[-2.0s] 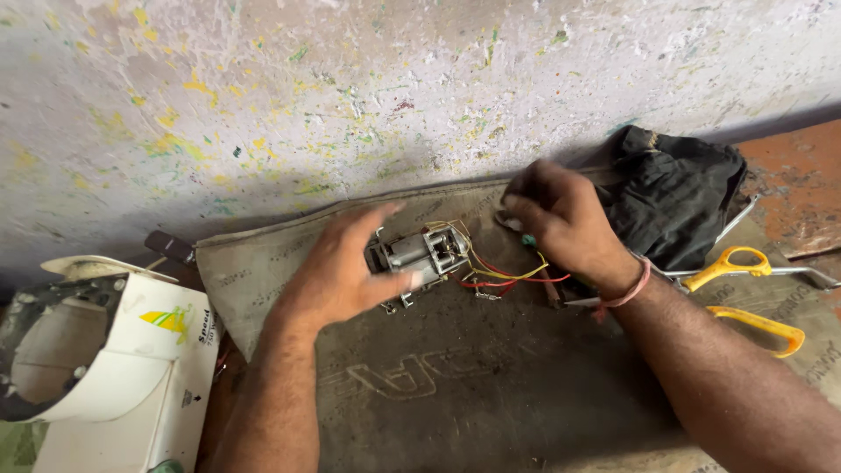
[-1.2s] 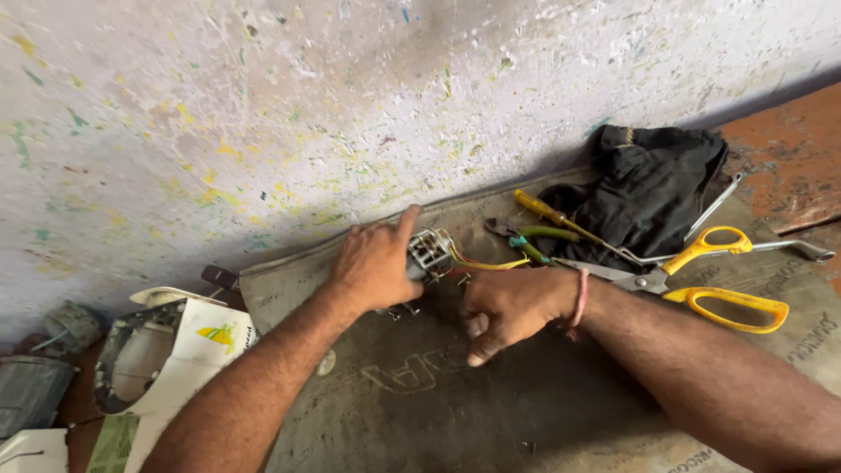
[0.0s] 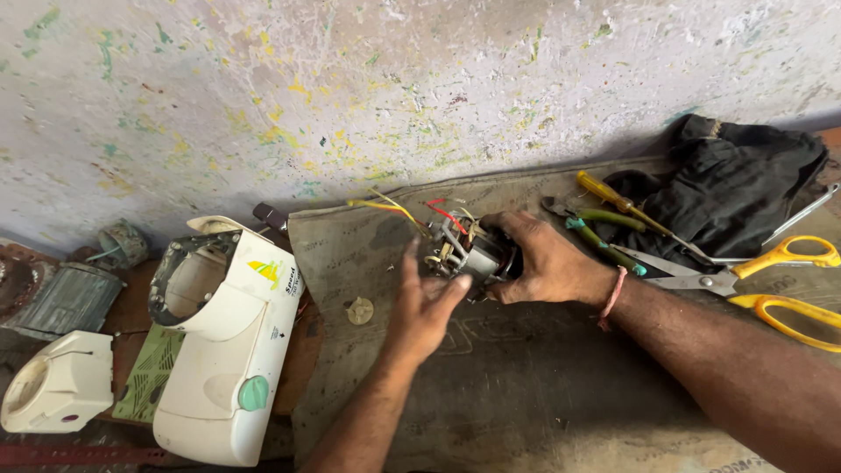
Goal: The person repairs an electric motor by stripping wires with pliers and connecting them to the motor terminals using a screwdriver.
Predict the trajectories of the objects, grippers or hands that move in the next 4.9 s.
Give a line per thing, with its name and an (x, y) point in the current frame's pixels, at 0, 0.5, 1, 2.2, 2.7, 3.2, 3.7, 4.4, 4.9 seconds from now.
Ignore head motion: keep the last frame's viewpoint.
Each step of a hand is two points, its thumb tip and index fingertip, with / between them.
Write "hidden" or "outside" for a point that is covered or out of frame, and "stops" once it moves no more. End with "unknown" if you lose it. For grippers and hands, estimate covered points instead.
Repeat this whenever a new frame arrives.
left hand: (462, 282)/(418, 243) (428, 267)/(432, 249) (424, 254)/(427, 247) (431, 246)/(435, 239) (434, 251)/(431, 244) (426, 261)/(431, 253) stops

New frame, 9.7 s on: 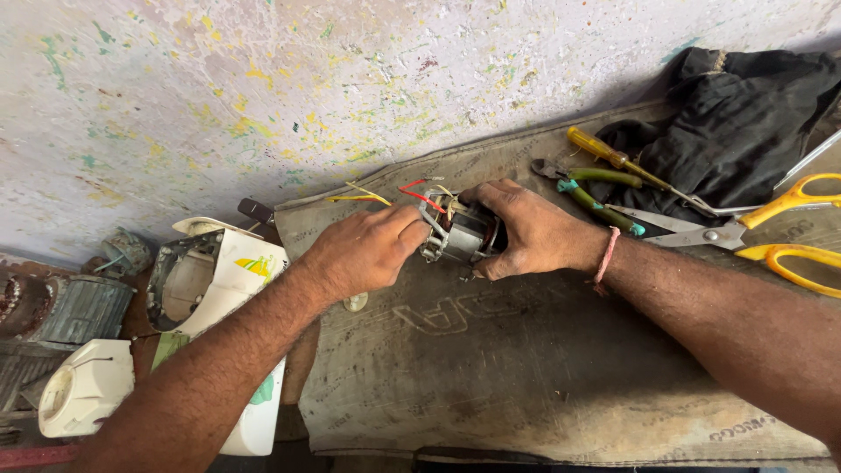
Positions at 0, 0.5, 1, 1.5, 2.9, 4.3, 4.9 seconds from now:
left hand: (402, 247)/(410, 239) (415, 250)/(409, 236) (414, 244)/(416, 235) (416, 245)/(407, 233) (413, 249)/(405, 241) (417, 211)/(422, 198) (420, 198)/(422, 194)
right hand: (484, 274)/(463, 198) (482, 273)/(463, 197) (484, 273)/(466, 198) (483, 274)/(465, 199) (483, 273)/(464, 199) (490, 246)/(473, 190) (491, 242)/(473, 187)

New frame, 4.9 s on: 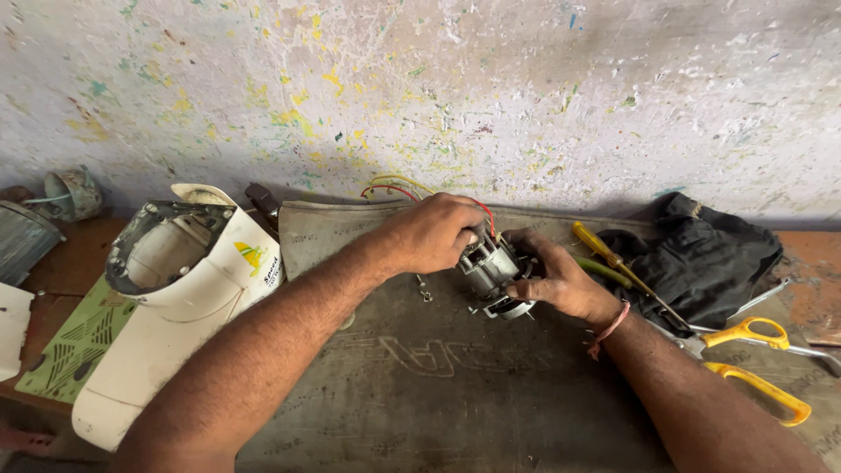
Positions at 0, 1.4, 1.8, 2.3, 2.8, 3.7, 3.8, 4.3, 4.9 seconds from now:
electric motor with wires: (491, 272) (495, 260) (495, 258) (496, 261) (496, 260) stops
left hand: (470, 236)/(471, 233) (483, 222)/(482, 220) (483, 220)/(483, 216) (475, 226)/(487, 221) (470, 229)/(484, 217) (471, 237)/(484, 224) (469, 234)/(482, 224) (473, 227)/(479, 217) (478, 236)/(478, 219)
right hand: (512, 293)/(501, 242) (524, 281)/(507, 236) (524, 280)/(504, 236) (525, 281)/(509, 235) (523, 278)/(506, 234) stops

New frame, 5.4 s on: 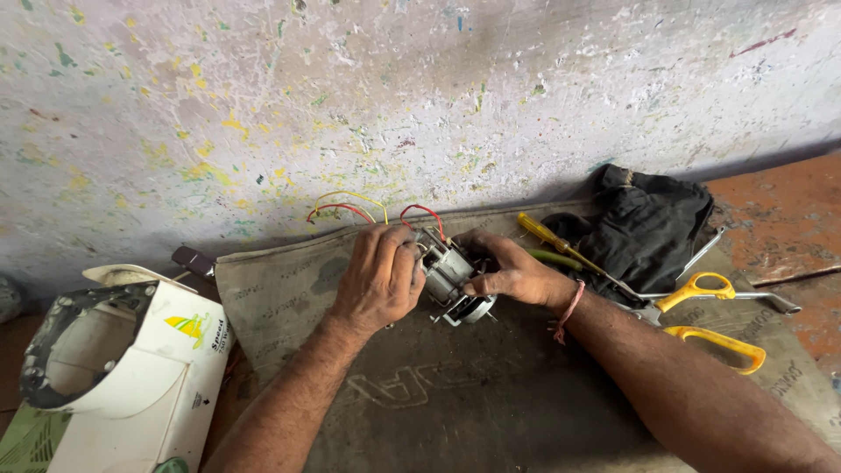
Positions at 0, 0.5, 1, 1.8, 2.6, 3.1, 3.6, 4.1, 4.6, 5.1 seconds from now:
electric motor with wires: (451, 275) (450, 277) (449, 281) (445, 294) (446, 337) (438, 330) stops
left hand: (414, 261)/(411, 248) (414, 263)/(418, 247) (416, 258)/(417, 247) (431, 306)/(385, 279) (437, 334)/(391, 299) (428, 273)/(436, 261) (428, 270)/(430, 263) (429, 263)/(425, 264) (424, 268)/(424, 261) (431, 278)/(431, 272)
right hand: (469, 291)/(450, 247) (469, 294)/(450, 247) (464, 301)/(451, 248) (464, 313)/(461, 259) (444, 312)/(454, 275) (444, 302)/(449, 275) (447, 283)/(439, 272) (445, 285)/(441, 273) (448, 276)/(444, 273) (448, 272)/(446, 275)

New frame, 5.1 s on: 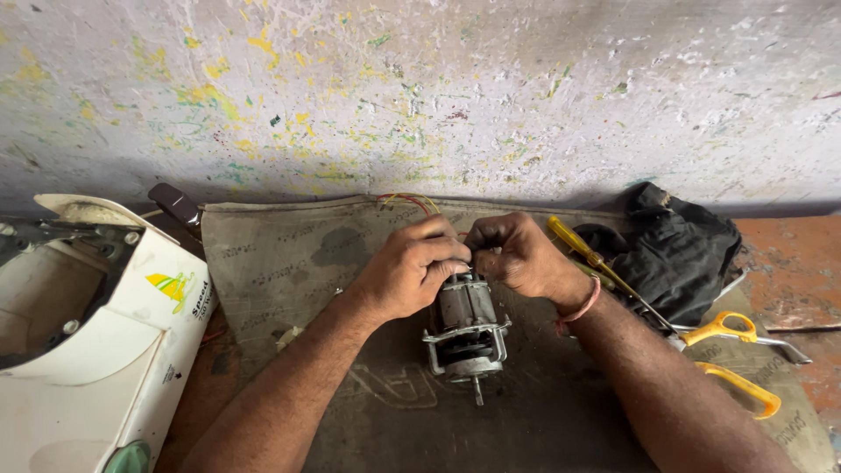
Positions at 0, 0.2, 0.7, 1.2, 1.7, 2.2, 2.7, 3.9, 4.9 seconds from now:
left hand: (465, 266)/(466, 259) (467, 267)/(465, 256) (461, 260)/(464, 241) (465, 264)/(467, 251) (463, 276)/(462, 265) (462, 274)/(464, 262) (460, 277)/(463, 265) (461, 270)/(484, 231) (466, 265)/(471, 196)
right hand: (477, 261)/(473, 263) (470, 257)/(462, 255) (477, 266)/(484, 250) (476, 270)/(482, 249) (472, 271)/(478, 245) (472, 275)/(474, 243) (478, 262)/(474, 240) (488, 269)/(484, 234) (479, 266)/(490, 252)

